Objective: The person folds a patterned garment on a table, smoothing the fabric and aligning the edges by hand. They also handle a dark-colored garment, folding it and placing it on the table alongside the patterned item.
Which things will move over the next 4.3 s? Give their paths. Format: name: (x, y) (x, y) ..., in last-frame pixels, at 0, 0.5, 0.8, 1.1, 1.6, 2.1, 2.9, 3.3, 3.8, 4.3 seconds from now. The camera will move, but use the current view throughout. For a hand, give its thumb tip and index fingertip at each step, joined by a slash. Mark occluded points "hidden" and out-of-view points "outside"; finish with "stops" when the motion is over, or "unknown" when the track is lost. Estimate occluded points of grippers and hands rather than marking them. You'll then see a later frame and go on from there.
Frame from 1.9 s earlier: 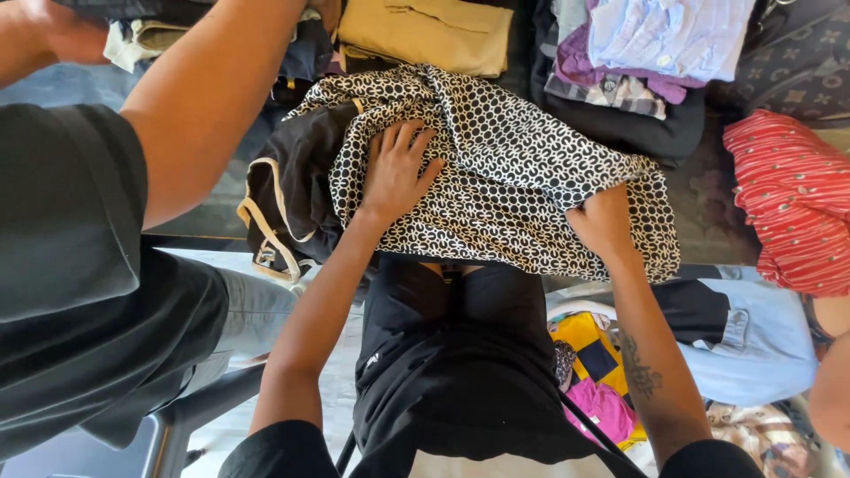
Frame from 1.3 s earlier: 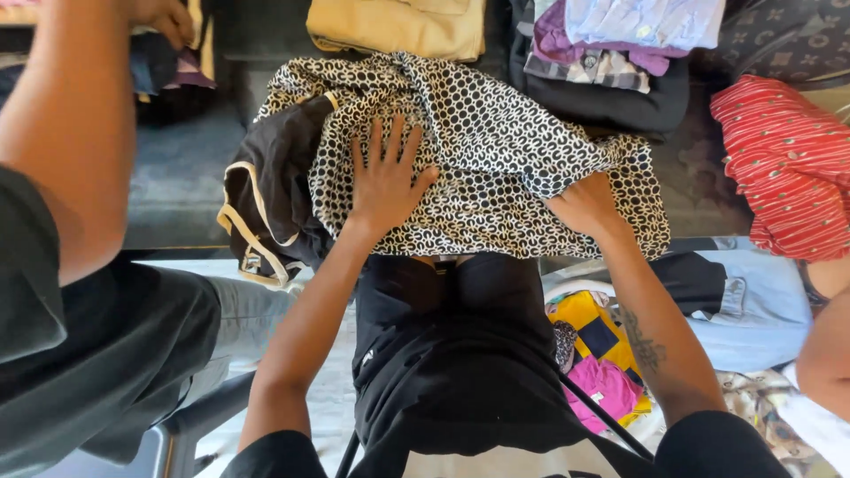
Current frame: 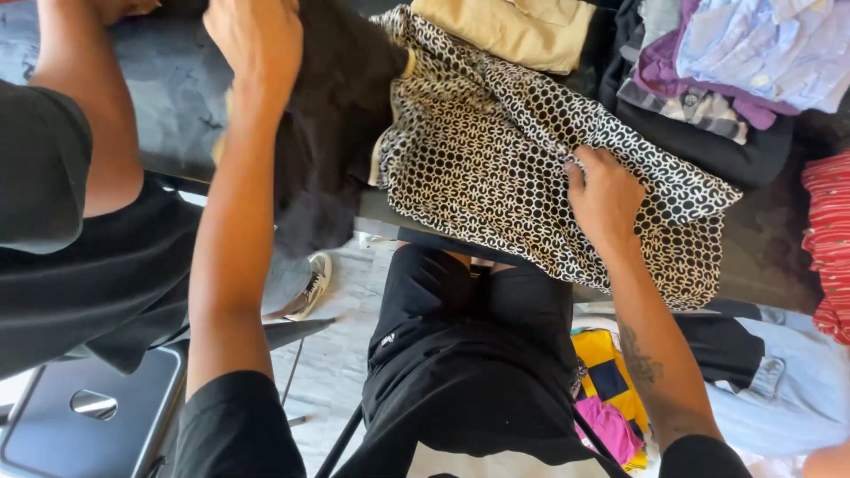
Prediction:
black-and-white patterned dress with dark top: (471, 149) (463, 143) (463, 153) (459, 154) (433, 147) (448, 153) (475, 163) (480, 168) (474, 166) (474, 149)
left hand: outside (416, 151)/(406, 102) (434, 188)/(413, 142) (442, 230)/(423, 184) (288, 199)/(265, 172) (296, 199)/(280, 172) (263, 220)/(293, 201) (304, 201)/(338, 192) (513, 183)/(520, 154) (590, 102)/(579, 91)
right hand: (572, 164)/(578, 167) (620, 148)/(644, 121) (516, 218)/(518, 184) (527, 194)/(528, 171) (338, 137)/(333, 108) unknown

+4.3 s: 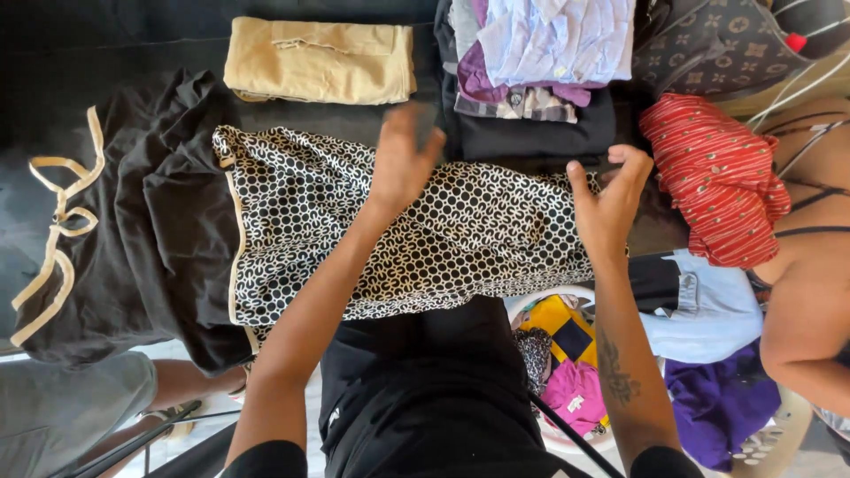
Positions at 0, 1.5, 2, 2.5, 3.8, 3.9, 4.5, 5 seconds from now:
black-and-white patterned dress with dark top: (319, 223) (319, 223) (319, 223) (319, 223) (348, 216) (358, 214) (345, 212) (343, 209)
folded beige garment: (320, 61) outside outside hidden hidden hidden hidden hidden
left hand: (428, 131)/(417, 120) outside outside (371, 153)/(365, 129) (276, 147)/(232, 100) (353, 165)/(333, 132) (402, 181)/(395, 157) (463, 155)/(470, 163)
right hand: (575, 163)/(612, 153) outside unknown

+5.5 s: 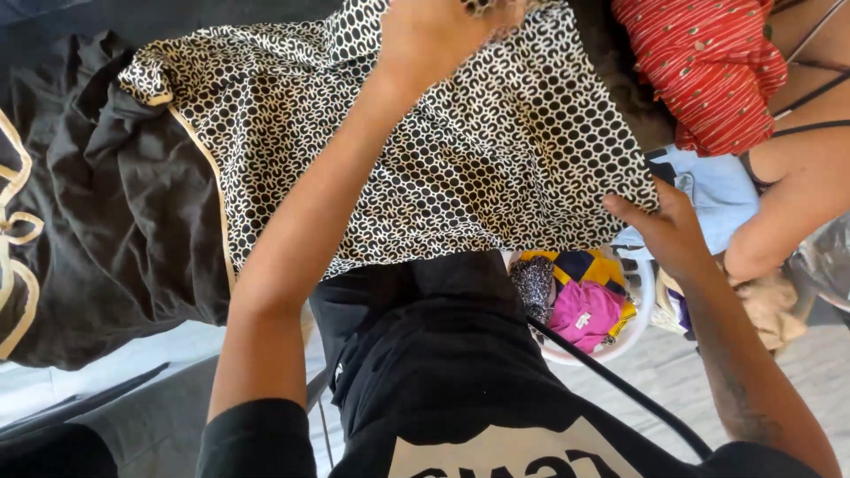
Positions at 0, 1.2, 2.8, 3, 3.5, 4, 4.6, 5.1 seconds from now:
black-and-white patterned dress with dark top: (299, 166) (304, 171) (307, 138) (320, 180) (313, 185) (284, 173) stops
stack of folded clothes: (416, 44) (416, 44) (416, 44) (416, 44) (416, 44) (416, 44) outside outside
right hand: (606, 201)/(608, 183) (639, 169)/(640, 142) (754, 144)/(735, 121) (662, 227)/(638, 211) (611, 163)/(600, 146) (524, 30)/(556, 30) (496, 52)/(515, 11) outside

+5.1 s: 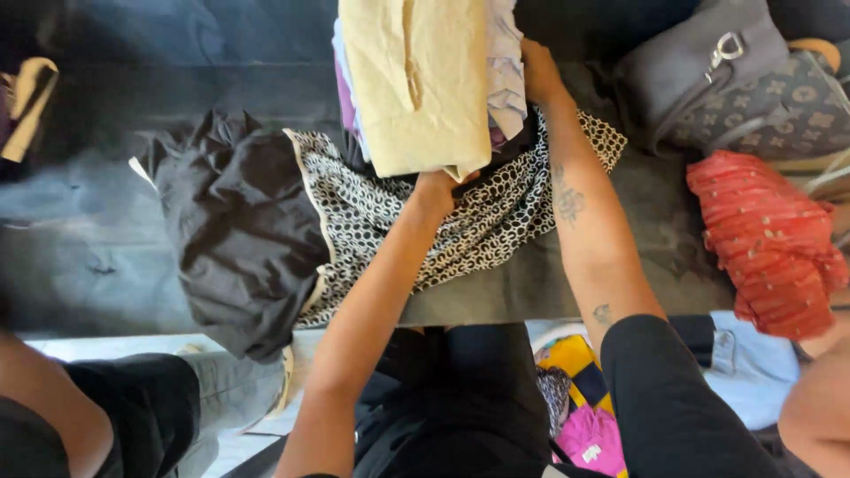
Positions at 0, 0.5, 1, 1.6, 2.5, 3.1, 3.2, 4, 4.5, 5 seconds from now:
black-and-white patterned dress with dark top: (379, 232) (392, 236) (426, 249) (423, 270) (422, 273) (423, 263) (421, 260) (415, 213) (413, 243) (416, 247)
folded beige garment: (418, 80) (422, 82) (414, 117) (429, 77) (443, 83) stops
stack of folded clothes: (432, 106) (434, 114) (427, 141) (445, 119) (437, 122) stops
left hand: (444, 143)/(461, 149) (441, 115)/(458, 133) (333, 271)/(309, 231) (418, 99)/(439, 46) unknown
right hand: (500, 64)/(496, 47) (605, 79)/(595, 64) (778, 243)/(784, 224) (600, 254)/(603, 250) (622, 288)/(617, 261) (761, 249)/(776, 235) (742, 223)/(757, 213) (558, 161)/(559, 142) (805, 311)/(784, 284) (691, 239)/(692, 247)

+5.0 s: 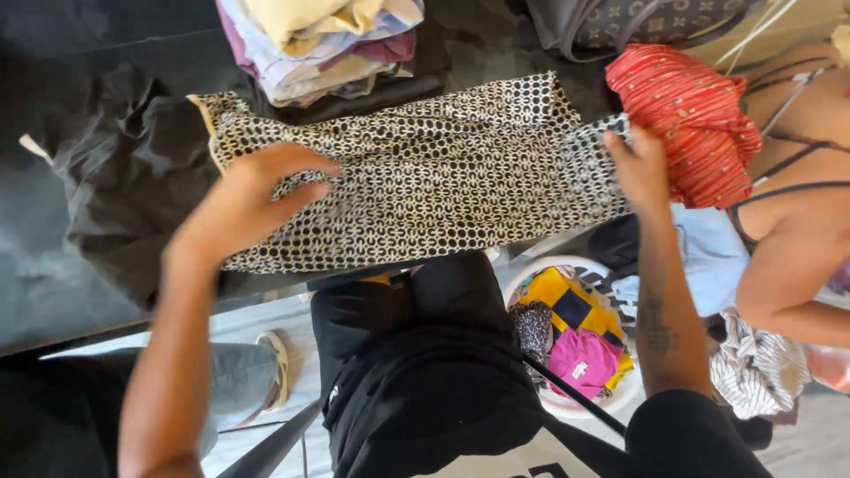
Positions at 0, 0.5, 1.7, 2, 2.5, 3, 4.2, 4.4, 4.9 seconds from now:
black-and-white patterned dress with dark top: (352, 193) (342, 195) (343, 189) (344, 190) (340, 182) (331, 182) (347, 188) (339, 189) (331, 189)
left hand: (328, 194)/(339, 173) (523, 110)/(532, 79) (523, 44)/(567, 25) (547, 84)/(561, 62) (486, 130)/(466, 129) (415, 183)/(401, 161) (382, 196)/(365, 188) (400, 178)/(387, 162) (571, 122)/(567, 111)
right hand: (607, 132)/(609, 140) (593, 135)/(609, 154) (597, 136)/(611, 155) (603, 132)/(627, 148) (582, 125)/(607, 126) (594, 101)/(597, 104) (587, 108)/(595, 119) (592, 107)/(598, 112) (591, 108)/(586, 119)

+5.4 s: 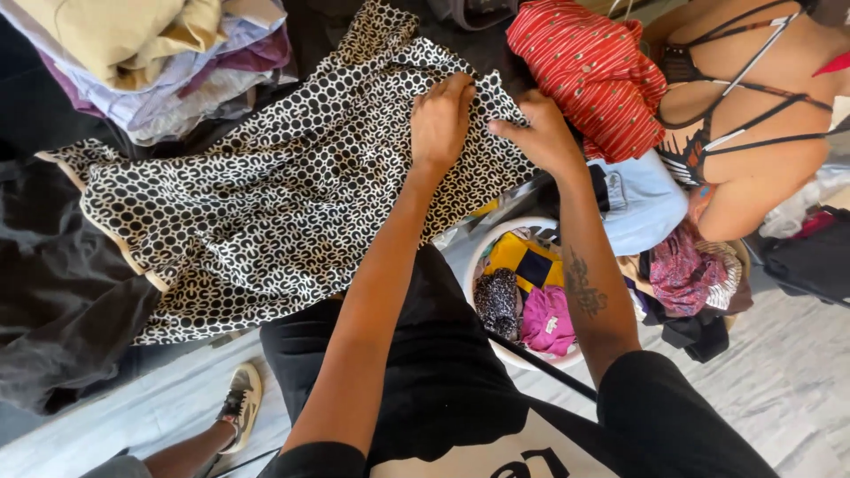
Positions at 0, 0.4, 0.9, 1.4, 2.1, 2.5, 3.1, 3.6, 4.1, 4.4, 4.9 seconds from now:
black-and-white patterned dress with dark top: (239, 228) (237, 230) (249, 230) (245, 227) (245, 228) (241, 227) (244, 219) (294, 194) (254, 215) (243, 216) (250, 218)
left hand: (470, 90)/(470, 90) (471, 96)/(466, 91) (468, 96)/(470, 96) (460, 103)/(469, 94) (441, 112)/(439, 104) (338, 191)/(333, 191) (149, 292)/(159, 306) (187, 361)/(128, 352) outside outside outside
right hand: (487, 125)/(509, 130) (532, 158)/(548, 161) (530, 94)/(539, 95) (490, 75)/(494, 86) (476, 90)/(487, 88) (479, 88)/(489, 87) (484, 81)/(489, 80) (488, 72)/(495, 70) stops

